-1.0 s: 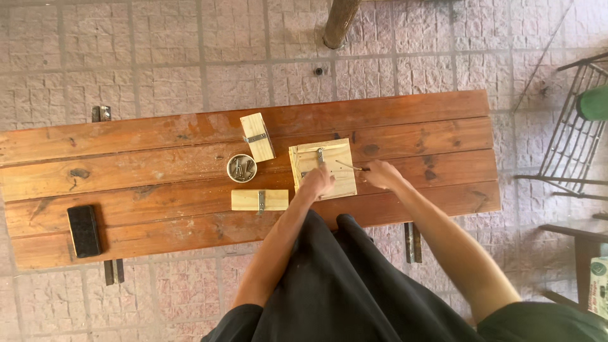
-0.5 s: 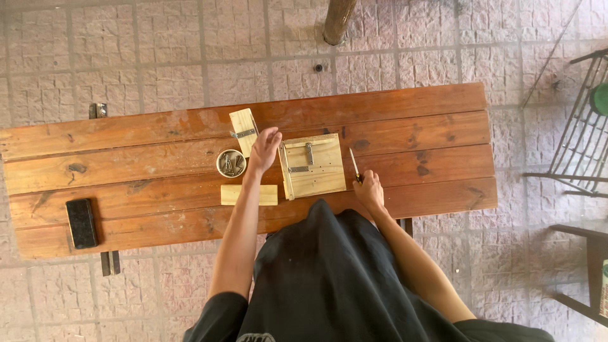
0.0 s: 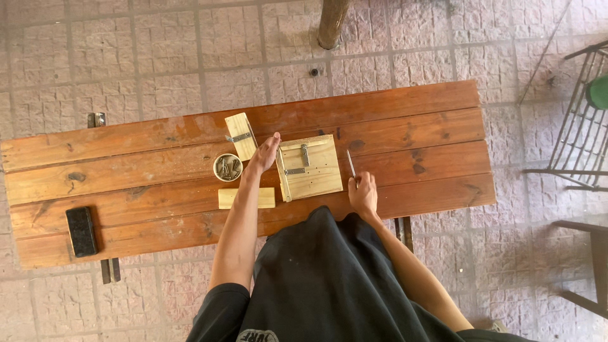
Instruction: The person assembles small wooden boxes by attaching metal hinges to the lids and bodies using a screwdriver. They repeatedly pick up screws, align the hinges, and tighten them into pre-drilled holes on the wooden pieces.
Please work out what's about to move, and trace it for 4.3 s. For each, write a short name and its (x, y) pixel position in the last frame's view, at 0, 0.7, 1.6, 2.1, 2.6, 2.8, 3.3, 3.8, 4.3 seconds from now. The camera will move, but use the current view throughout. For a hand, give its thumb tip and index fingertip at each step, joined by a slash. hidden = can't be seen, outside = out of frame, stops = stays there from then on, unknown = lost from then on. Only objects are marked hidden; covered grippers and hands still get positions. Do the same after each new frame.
left hand: (279, 133)/(282, 141) (264, 153)/(263, 170) (266, 158)/(266, 168) (285, 183)/(268, 167) (284, 203)/(270, 169) (288, 205)/(269, 167) (288, 204)/(269, 167) (252, 195)/(249, 183) (232, 201)/(224, 190)
right hand: (352, 180)/(358, 178) (327, 162)/(330, 160) (318, 169)/(328, 157) (315, 197)/(318, 173) (318, 195)/(317, 183) (317, 195)/(316, 183) (315, 197)/(316, 183) (303, 199)/(308, 196) (268, 216)/(270, 205)

